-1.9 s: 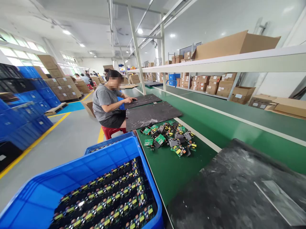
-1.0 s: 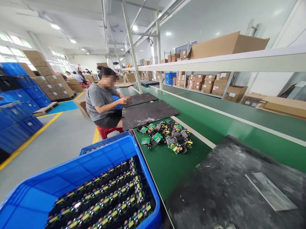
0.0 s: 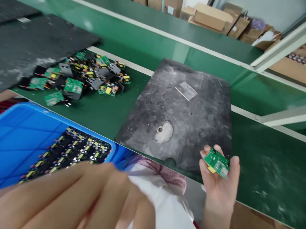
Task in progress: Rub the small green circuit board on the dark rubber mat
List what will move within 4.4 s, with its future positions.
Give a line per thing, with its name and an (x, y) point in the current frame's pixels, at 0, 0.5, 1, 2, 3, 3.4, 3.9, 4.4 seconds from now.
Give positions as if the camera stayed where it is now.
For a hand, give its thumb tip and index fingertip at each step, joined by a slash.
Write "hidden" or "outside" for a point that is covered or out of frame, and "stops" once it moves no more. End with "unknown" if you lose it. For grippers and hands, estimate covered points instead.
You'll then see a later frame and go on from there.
small green circuit board: (217, 163) (210, 158) (202, 156) (188, 123) (181, 133) (178, 134) (186, 120) (178, 135)
grey half-round abrasive disc: (164, 132) (164, 132) (164, 132) (180, 124) stops
right hand: (235, 158)/(218, 149) (232, 164)/(210, 146) (196, 152)/(198, 148) (184, 124)/(186, 120) (180, 128)/(179, 126) (178, 127)/(177, 126) (181, 124)/(180, 124) (179, 127)/(177, 127)

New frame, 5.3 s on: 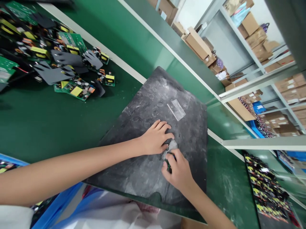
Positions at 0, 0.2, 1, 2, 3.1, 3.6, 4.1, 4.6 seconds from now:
small green circuit board: (169, 165) (177, 149) (171, 165) (173, 161) (179, 148) (168, 169) (178, 151) (168, 168)

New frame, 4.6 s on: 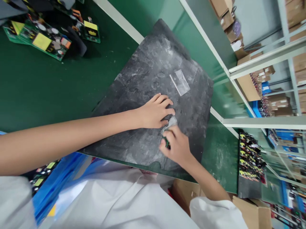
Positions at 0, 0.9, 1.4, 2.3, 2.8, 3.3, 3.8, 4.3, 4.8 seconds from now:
small green circuit board: (167, 142) (168, 140) (178, 125) (168, 143) (179, 127) (169, 140) (180, 125) (167, 142) (176, 128)
right hand: (168, 134)/(167, 132) (168, 132)/(168, 130) (172, 129)/(171, 127) (169, 133)/(168, 131) (173, 130)/(171, 129) (170, 131)/(169, 129) (173, 129)/(172, 128) (168, 133)/(167, 131) (171, 130)/(170, 129)

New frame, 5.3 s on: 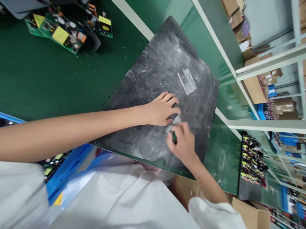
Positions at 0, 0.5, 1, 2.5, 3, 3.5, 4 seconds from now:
small green circuit board: (174, 137) (180, 125) (182, 126) (182, 124) (170, 141) (182, 124) (170, 144)
right hand: (173, 129)/(173, 128) (175, 126)/(178, 120) (176, 126)/(180, 121) (174, 128)/(176, 126) (170, 133)/(172, 131) (173, 129)/(175, 128) (171, 133)/(173, 131)

